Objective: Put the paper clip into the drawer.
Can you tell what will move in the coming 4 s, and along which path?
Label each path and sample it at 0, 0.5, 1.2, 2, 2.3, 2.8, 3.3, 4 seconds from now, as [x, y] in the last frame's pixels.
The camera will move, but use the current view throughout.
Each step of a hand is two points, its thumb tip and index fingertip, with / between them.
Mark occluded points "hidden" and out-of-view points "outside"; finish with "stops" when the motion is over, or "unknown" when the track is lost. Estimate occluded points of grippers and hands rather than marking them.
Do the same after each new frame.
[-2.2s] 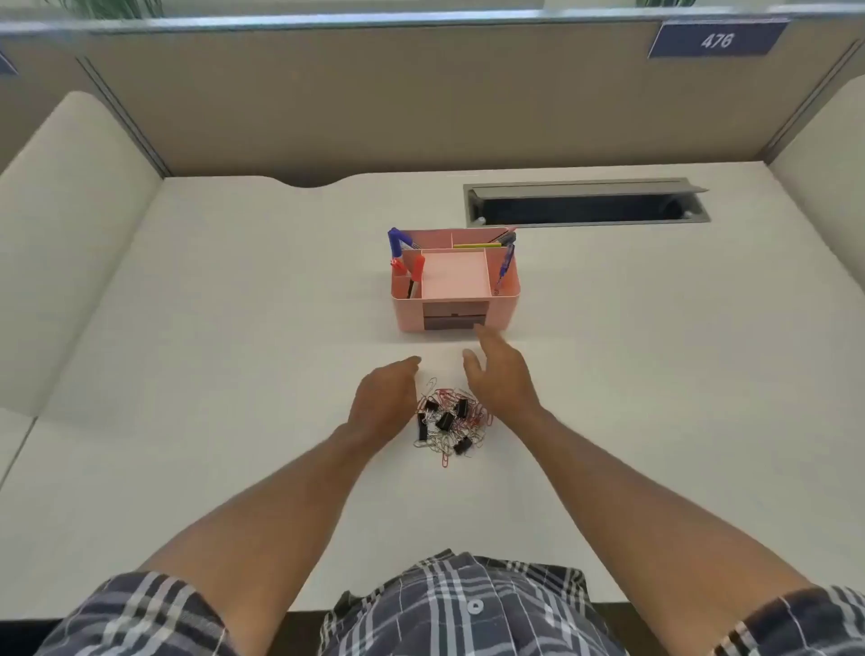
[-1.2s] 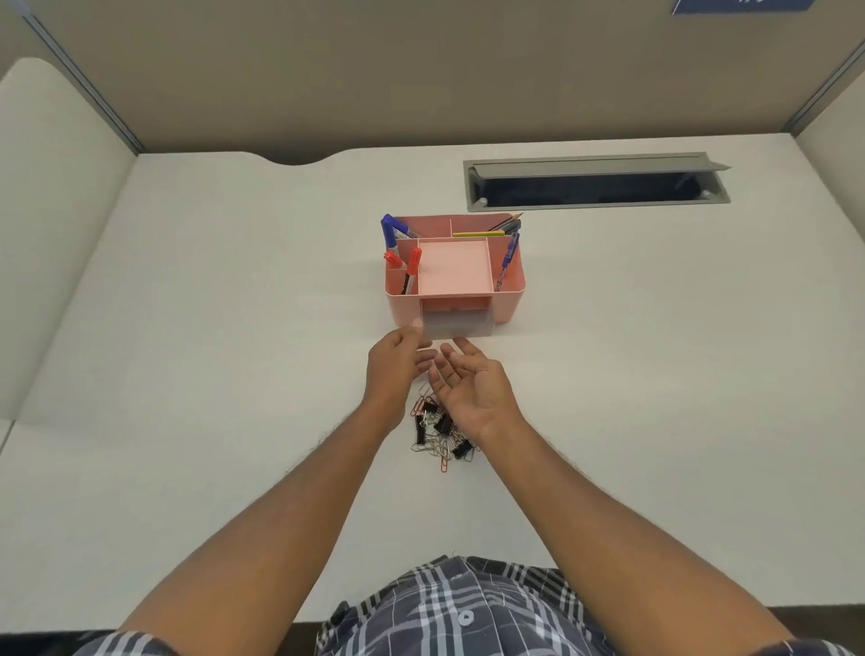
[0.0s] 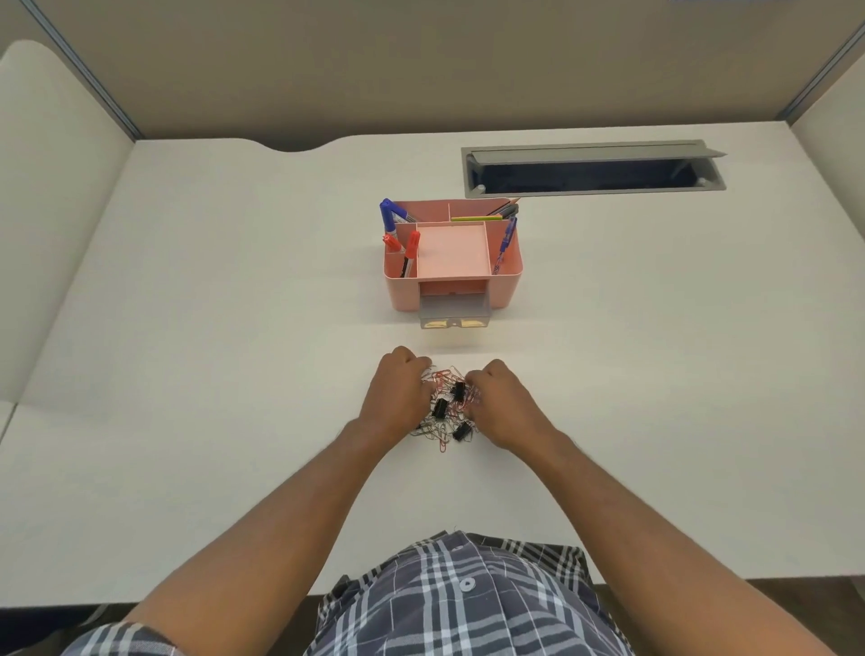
left hand: [432, 380]/[427, 362] [418, 385]/[425, 395] [429, 319]/[438, 314] [431, 374]/[434, 353] [427, 385]/[435, 365] [418, 385]/[428, 391] [423, 347]/[429, 350] [418, 309]/[433, 305]
right hand: [467, 404]/[470, 383] [487, 389]/[474, 389] [484, 323]/[476, 317] [493, 380]/[491, 363] [471, 407]/[471, 388] [481, 388]/[477, 392] [485, 361]/[482, 361] [494, 309]/[475, 306]

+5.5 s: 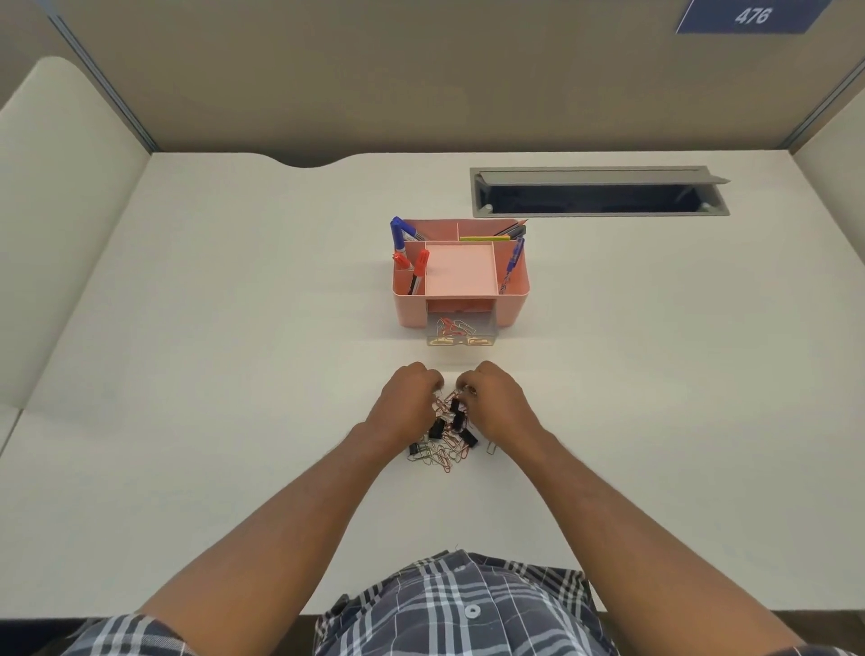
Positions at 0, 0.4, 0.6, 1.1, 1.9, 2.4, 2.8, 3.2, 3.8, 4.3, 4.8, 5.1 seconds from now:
left hand: [423, 394]/[439, 384] [427, 396]/[438, 379] [428, 396]/[431, 392] [423, 393]/[427, 401] [441, 314]/[451, 313] [441, 387]/[453, 374] [450, 413]/[455, 402] [456, 407]/[443, 388] [438, 383]/[439, 373] [441, 388]/[442, 388] [426, 389]/[438, 369] [427, 391]/[430, 395]
right hand: [470, 391]/[461, 388] [470, 397]/[463, 388] [481, 399]/[470, 396] [480, 400]/[476, 399] [479, 308]/[472, 307] [497, 403]/[499, 388] [487, 411]/[484, 400] [490, 440]/[494, 400] [478, 397]/[477, 377] [468, 393]/[467, 393] [472, 395]/[468, 398] [475, 395]/[469, 398]

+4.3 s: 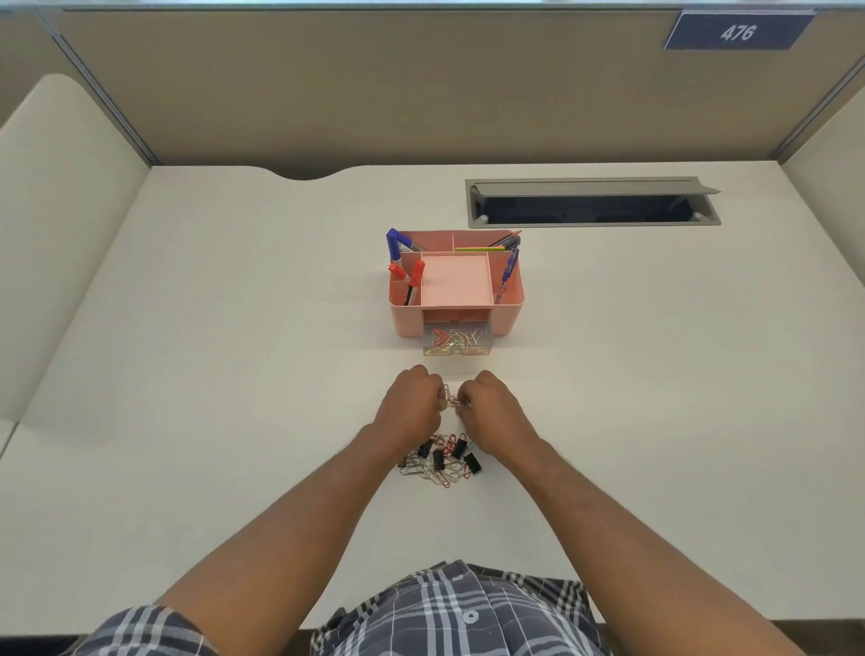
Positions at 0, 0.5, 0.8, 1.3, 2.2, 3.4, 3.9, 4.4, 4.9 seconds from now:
left hand: [438, 398]/[438, 398] [423, 399]/[434, 379] [424, 401]/[426, 405] [444, 327]/[459, 318] [443, 387]/[439, 385] [436, 329]/[448, 323] [395, 425]/[404, 416] [429, 403]/[427, 400] [430, 405]/[428, 408]
right hand: [464, 403]/[463, 403] [468, 404]/[465, 408] [471, 404]/[465, 408] [479, 324]/[468, 323] [464, 407]/[467, 407] [481, 335]/[467, 333] [429, 428]/[418, 425] [480, 417]/[483, 424] [460, 430]/[462, 434]

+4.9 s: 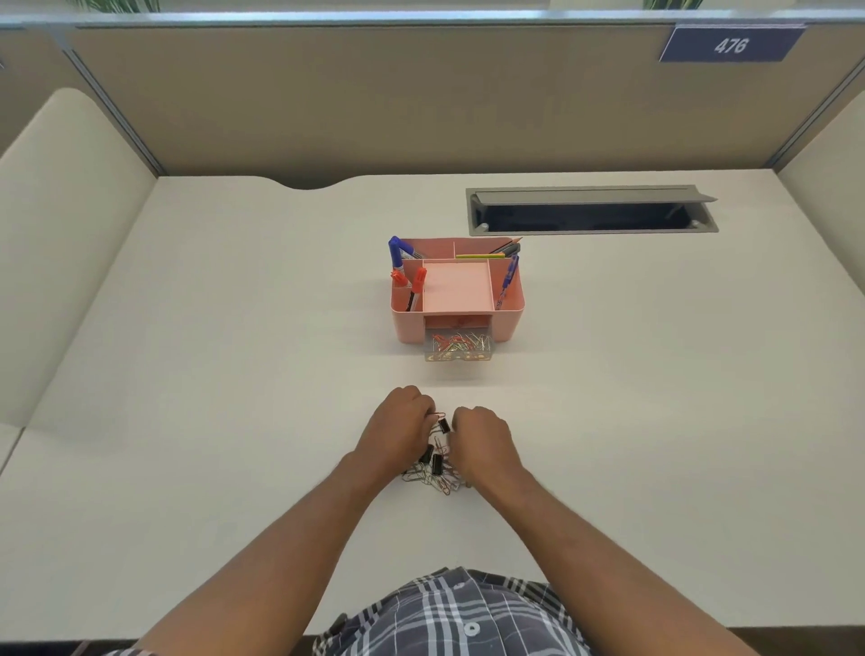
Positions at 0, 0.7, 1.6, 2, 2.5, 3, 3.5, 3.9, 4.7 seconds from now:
left hand: [432, 410]/[430, 413] [423, 405]/[424, 413] [419, 403]/[421, 410] [418, 403]/[421, 411] [419, 403]/[421, 411] [420, 403]/[422, 411] [433, 365]/[435, 370] [441, 331]/[454, 331] [434, 426]/[429, 428]
right hand: [461, 435]/[463, 438] [442, 432]/[457, 427] [471, 420]/[467, 425] [467, 427]/[461, 415] [469, 425]/[466, 427] [470, 424]/[462, 417] [473, 366]/[470, 374] [480, 326]/[472, 334] [467, 423]/[474, 430]

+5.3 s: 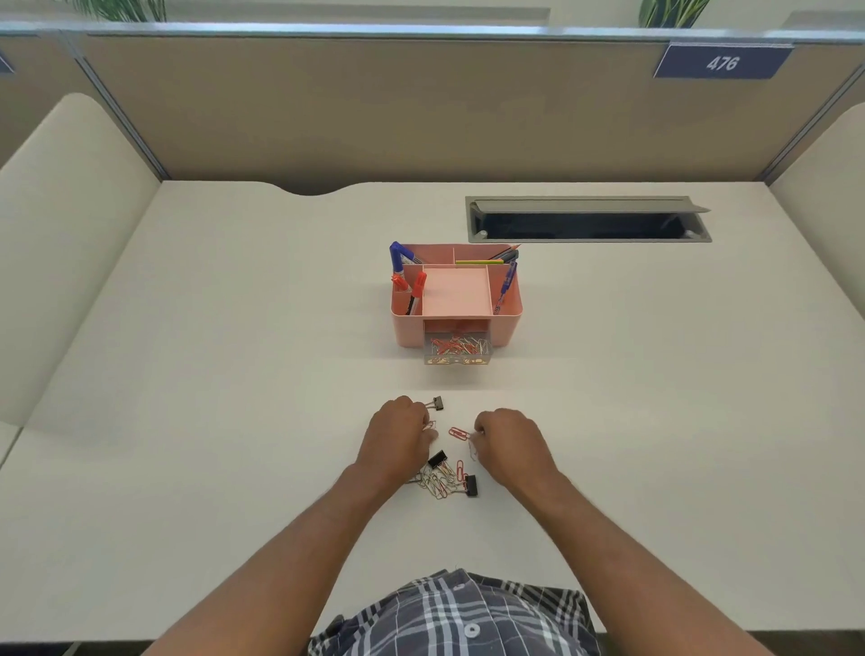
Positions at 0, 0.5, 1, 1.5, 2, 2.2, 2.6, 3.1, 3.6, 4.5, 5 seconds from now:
black binder clip: [416, 451] [416, 451] [416, 451] [416, 451] [416, 451] [416, 451] [416, 451] [416, 451] [416, 451] [420, 438] [422, 432]
left hand: [433, 425]/[425, 422] [430, 424]/[428, 430] [422, 421]/[426, 424] [421, 420]/[427, 421] [439, 419]/[439, 409] [444, 421]/[441, 413] [445, 426]/[439, 426] [428, 429]/[437, 430] [435, 362]/[436, 373] [418, 426]/[426, 414] [420, 439]/[428, 424]
right hand: [480, 428]/[484, 433] [477, 439]/[470, 440] [458, 433]/[454, 436] [490, 412]/[482, 414] [471, 427]/[466, 423] [475, 418]/[468, 407] [467, 415]/[468, 423] [471, 422]/[470, 424] [481, 376]/[474, 374] [483, 424]/[478, 415] [453, 437]/[448, 438]

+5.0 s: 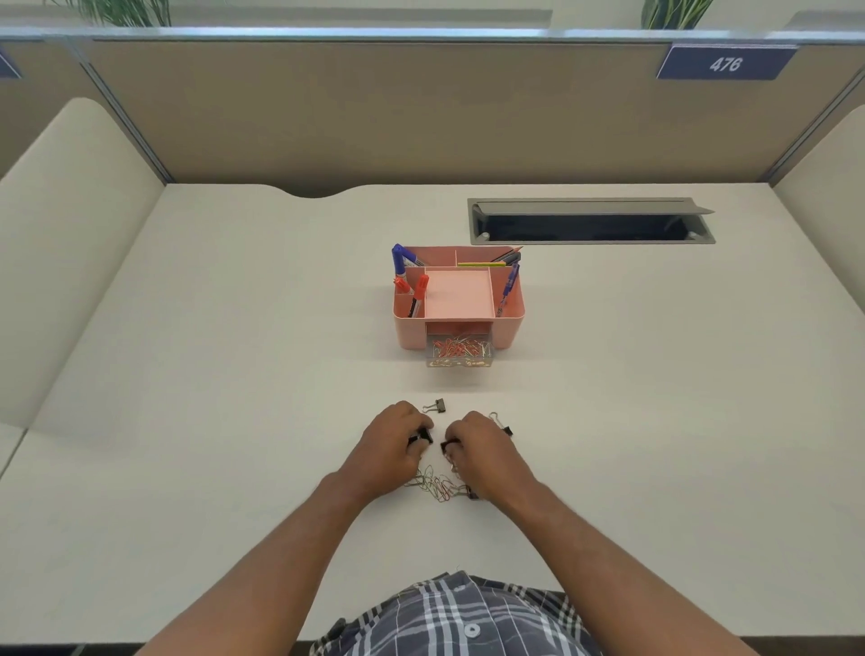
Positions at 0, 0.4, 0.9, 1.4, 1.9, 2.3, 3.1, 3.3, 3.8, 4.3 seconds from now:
black binder clip: [447, 446] [469, 422] stops
black binder clip: [473, 488] [473, 488] [471, 487] [468, 485] [486, 465] [485, 466] [508, 453] stops
black binder clip: [424, 434] [440, 418] stops
left hand: [422, 441]/[430, 427] [421, 423]/[434, 410] [397, 466]/[408, 443] [406, 474]/[417, 457] [392, 459]/[399, 446] [382, 481]/[401, 451] [425, 479]/[433, 457] [431, 492]/[434, 458] [424, 487]/[427, 459] [419, 468]/[424, 470]
right hand: [455, 439]/[451, 440] [483, 415]/[478, 420] [461, 457]/[449, 444] [451, 487]/[458, 461] [497, 466]/[483, 456] [497, 476]/[484, 465] [470, 461]/[453, 451] [504, 462]/[490, 461] [448, 480]/[460, 458] [451, 468]/[449, 464]

